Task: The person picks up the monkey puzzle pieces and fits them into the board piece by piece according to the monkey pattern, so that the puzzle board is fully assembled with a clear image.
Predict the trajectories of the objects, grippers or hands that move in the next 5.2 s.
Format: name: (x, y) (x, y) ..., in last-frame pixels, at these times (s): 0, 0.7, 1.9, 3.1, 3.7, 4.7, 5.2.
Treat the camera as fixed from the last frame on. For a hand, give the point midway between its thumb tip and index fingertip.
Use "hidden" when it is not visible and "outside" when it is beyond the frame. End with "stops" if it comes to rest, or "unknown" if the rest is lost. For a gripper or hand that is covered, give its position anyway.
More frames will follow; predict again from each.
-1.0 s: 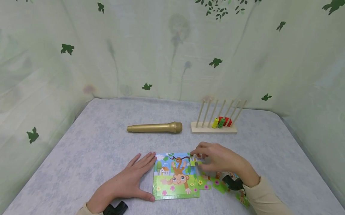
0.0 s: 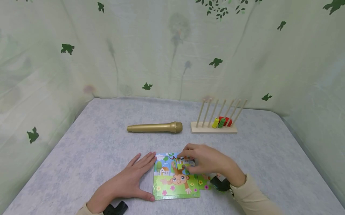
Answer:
puzzle piece with house picture: (182, 164) (175, 168) (165, 174) stops
right hand: (177, 163) (169, 167) (160, 174) (158, 175) (165, 173) (181, 167) (189, 165)

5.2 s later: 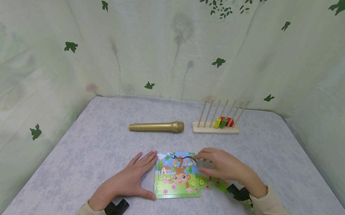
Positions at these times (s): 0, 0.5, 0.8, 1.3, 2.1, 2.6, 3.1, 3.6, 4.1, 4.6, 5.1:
puzzle piece with monkey's body and eye: (221, 165) (221, 165) (221, 165) (221, 165) (221, 165) (220, 166) (219, 165) (218, 164) (216, 164) (213, 163) (209, 166)
right hand: (191, 165) (198, 163) (203, 162) (208, 161) (211, 165) (211, 164) (211, 164) (211, 163) (208, 162) (206, 161) (202, 163)

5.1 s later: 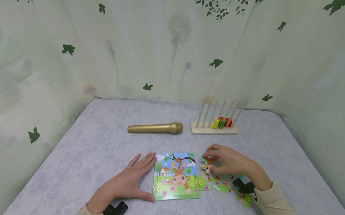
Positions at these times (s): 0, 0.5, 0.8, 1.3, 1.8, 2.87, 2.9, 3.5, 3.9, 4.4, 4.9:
puzzle piece with monkey's body and eye: (208, 166) (202, 164) (197, 164) (189, 167) (183, 171) (178, 175) stops
right hand: (201, 163) (195, 161) (190, 162) (183, 164) (176, 168) (171, 173) stops

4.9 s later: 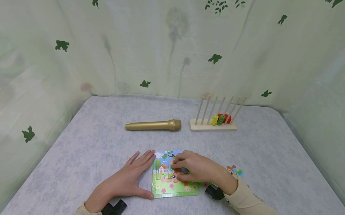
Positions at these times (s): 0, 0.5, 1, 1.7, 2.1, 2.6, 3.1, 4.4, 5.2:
right hand: (169, 172) (169, 172) (171, 172) (184, 165) (191, 163) (200, 163) (207, 165) (222, 169) (221, 164)

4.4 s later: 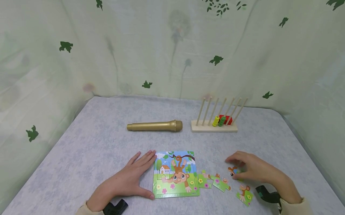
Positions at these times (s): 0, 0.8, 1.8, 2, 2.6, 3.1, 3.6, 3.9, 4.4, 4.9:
puzzle piece with monkey's eye, sky and tree: (235, 173) (234, 169) (234, 168) (234, 167) (231, 165) (227, 163) (228, 170) (229, 169) (226, 164) (226, 164)
right hand: (223, 170) (222, 165) (228, 169) (227, 168) (224, 165) (221, 164) (215, 160) (217, 168) stops

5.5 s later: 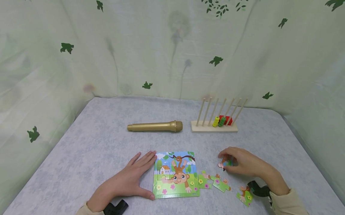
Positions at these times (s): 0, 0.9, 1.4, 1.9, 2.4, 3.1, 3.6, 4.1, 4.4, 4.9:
puzzle piece with monkey's eye, sky and tree: (225, 165) (225, 168) (224, 166) (220, 163) (214, 161) (215, 170) (214, 169) stops
right hand: (217, 164) (219, 168) (219, 166) (214, 163) (209, 161) (206, 164) (207, 168) (207, 166) stops

